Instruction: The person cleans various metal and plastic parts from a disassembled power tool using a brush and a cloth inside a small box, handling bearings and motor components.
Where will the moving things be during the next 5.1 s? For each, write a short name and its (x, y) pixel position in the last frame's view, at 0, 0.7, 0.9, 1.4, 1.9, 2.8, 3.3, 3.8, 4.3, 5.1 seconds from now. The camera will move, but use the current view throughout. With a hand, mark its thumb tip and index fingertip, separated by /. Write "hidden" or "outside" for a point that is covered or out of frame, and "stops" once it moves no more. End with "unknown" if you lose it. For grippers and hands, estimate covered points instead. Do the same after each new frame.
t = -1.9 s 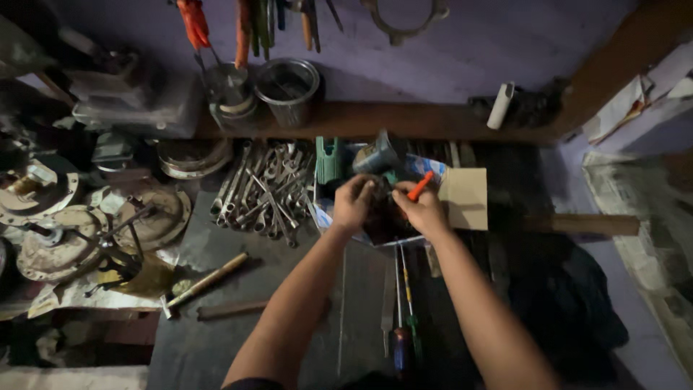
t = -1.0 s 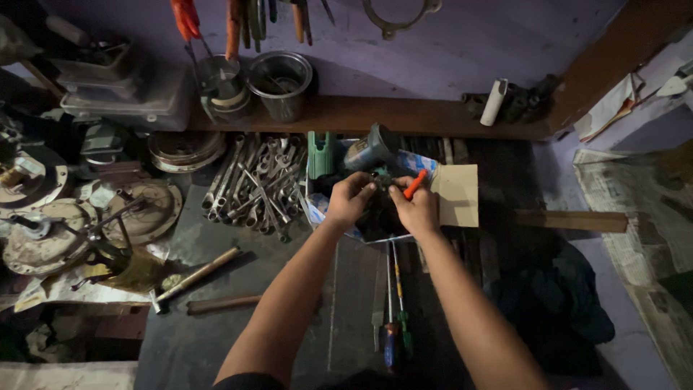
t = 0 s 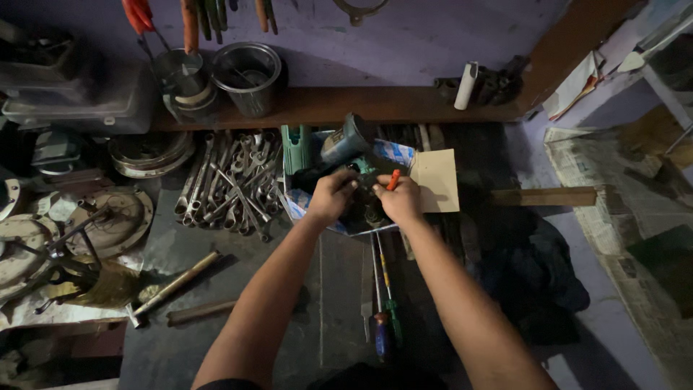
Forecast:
orange-handled paintbrush: (392, 183) (420, 185) (418, 188) (425, 176) (409, 187) (410, 189) (412, 188) (413, 185) (413, 185) (414, 168)
small metal bearing part: (365, 181) (336, 177) (336, 177) hidden hidden hidden hidden hidden hidden hidden
left hand: (355, 184)/(358, 178) (336, 167)/(329, 162) (337, 175)/(326, 167) (344, 194)/(346, 183) (375, 209)/(375, 209) (373, 208)/(372, 202) (369, 210)/(367, 207) (376, 198)/(363, 186) (363, 197)/(364, 173) (361, 203)/(360, 180)
right hand: (374, 186)/(379, 178) (409, 168)/(411, 160) (407, 172)/(409, 165) (409, 165)/(409, 157) (393, 181)/(396, 175) (395, 183)/(397, 180) (396, 182)/(399, 180) (398, 181)/(400, 179) (398, 181)/(400, 179) (416, 144)/(399, 148)

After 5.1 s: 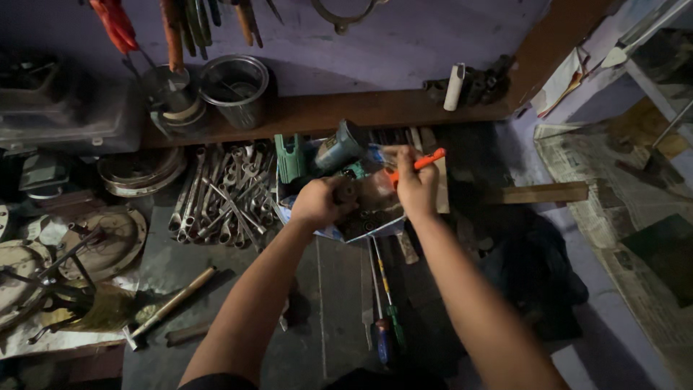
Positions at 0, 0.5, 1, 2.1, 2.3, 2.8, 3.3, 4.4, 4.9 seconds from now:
orange-handled paintbrush: (403, 172) (397, 185) (406, 187) (392, 194) (394, 185) (392, 177) (399, 174) (394, 185) (394, 189)
right hand: (404, 149)/(387, 153) (426, 170)/(403, 174) (421, 161)/(410, 177) (369, 179)/(372, 193) (372, 172)/(381, 187) (368, 164)/(383, 184) (380, 159)/(391, 182) (361, 193)/(362, 178) (364, 197)/(364, 184)

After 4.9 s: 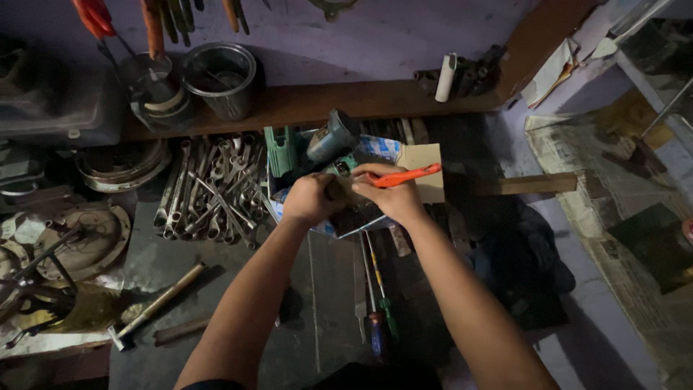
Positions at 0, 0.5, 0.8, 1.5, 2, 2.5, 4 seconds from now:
orange-handled paintbrush: (386, 181) (385, 177) (383, 177) (396, 171) (398, 182) (393, 182) (365, 197)
round metal gear: (334, 190) (331, 191) (337, 190) (331, 191) (332, 186) (334, 188) (326, 173)
left hand: (343, 204)/(336, 185) (344, 204)/(337, 180) (345, 204)/(336, 184) (345, 203)/(336, 186) (337, 191)/(333, 179) (337, 197)/(336, 183) (322, 174)/(323, 172)
right hand: (355, 189)/(355, 176) (352, 183)/(351, 172) (358, 181)/(361, 168) (370, 167)/(375, 157) (372, 178)/(376, 170) (366, 176)/(370, 168) (346, 215)/(339, 198)

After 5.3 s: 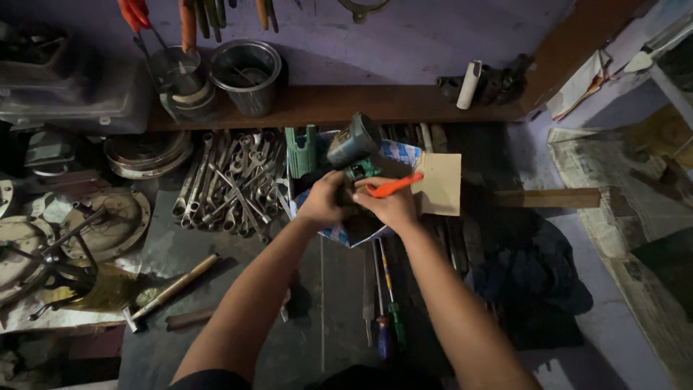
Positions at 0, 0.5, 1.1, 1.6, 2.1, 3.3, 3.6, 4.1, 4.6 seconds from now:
orange-handled paintbrush: (386, 190) (406, 189) (408, 189) (408, 189) (399, 189) (408, 193) (407, 195) (398, 193) (404, 194)
left hand: (353, 211)/(348, 188) (330, 189)/(336, 178) (335, 194)/(333, 177) (329, 169)/(340, 176) (341, 199)/(351, 173) (339, 200)/(351, 181) (336, 199)/(346, 180) (340, 199)/(350, 197) (359, 200)/(357, 205)
right hand: (357, 198)/(360, 186) (382, 186)/(381, 172) (382, 182)/(385, 173) (380, 183)/(385, 171) (375, 191)/(378, 173) (385, 185)/(391, 176) (384, 189)/(389, 182) (376, 197)/(377, 189) (386, 186)/(389, 181)

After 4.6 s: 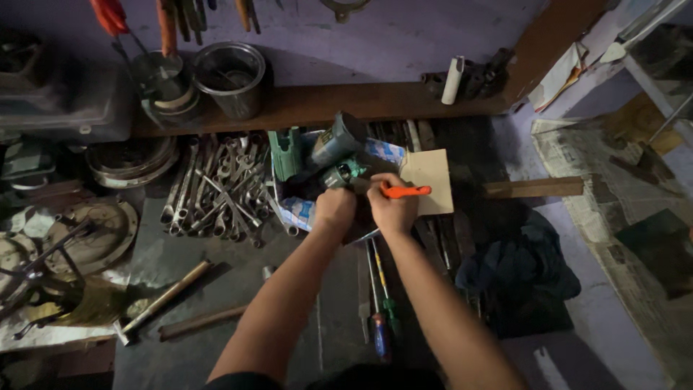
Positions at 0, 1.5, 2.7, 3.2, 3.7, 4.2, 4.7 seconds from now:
orange-handled paintbrush: (392, 192) (400, 185) (382, 195) (363, 193) (370, 196) (413, 185) (405, 188)
left hand: (348, 199)/(347, 205) (325, 171)/(325, 175) (319, 172)/(320, 177) (323, 172)/(328, 177) (355, 212)/(346, 169) (337, 186)/(336, 188) (322, 169)/(337, 182)
right hand: (374, 185)/(376, 180) (375, 182)/(376, 170) (364, 207)/(358, 192) (351, 195)/(357, 167) (349, 192)/(357, 172) (390, 181)/(389, 165) (383, 186)/(380, 170)

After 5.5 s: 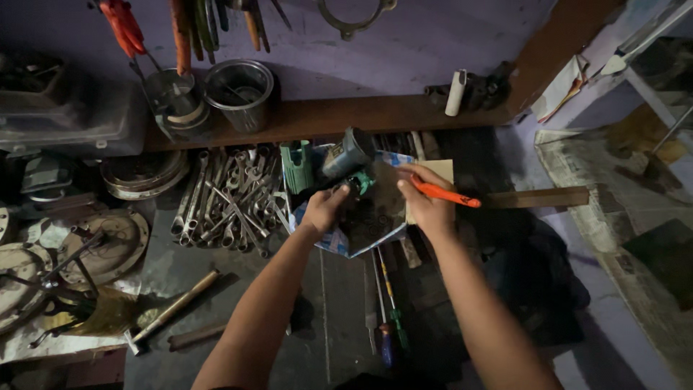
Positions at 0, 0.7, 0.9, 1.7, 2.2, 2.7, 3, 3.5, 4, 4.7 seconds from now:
orange-handled paintbrush: (424, 187) (504, 210) (487, 209) (438, 208) (431, 228) (439, 240) stops
blue and white cardboard box: (353, 198) (353, 198) (353, 198) (347, 171) (361, 167) (366, 171) (367, 171) (370, 171) (377, 163) (369, 158)
grey metal gear housing cover: (345, 198) (349, 216) hidden hidden hidden hidden hidden hidden hidden hidden
left hand: (347, 187)/(351, 200) (357, 218)/(349, 214) (341, 251)/(340, 233) (341, 183)/(338, 185) (361, 210)/(349, 202) (365, 208)/(355, 200) (363, 207)/(351, 200) (361, 208)/(348, 203) (375, 200)/(365, 184) (297, 174)/(290, 179)
right hand: (400, 185)/(402, 169) (492, 182)/(499, 174) (470, 191)/(472, 185) (419, 181)/(420, 169) (423, 226)/(418, 211) (560, 186)/(551, 178) (661, 198)/(656, 192) (662, 191)/(658, 188) (499, 145)/(493, 149) (435, 167)/(438, 163)

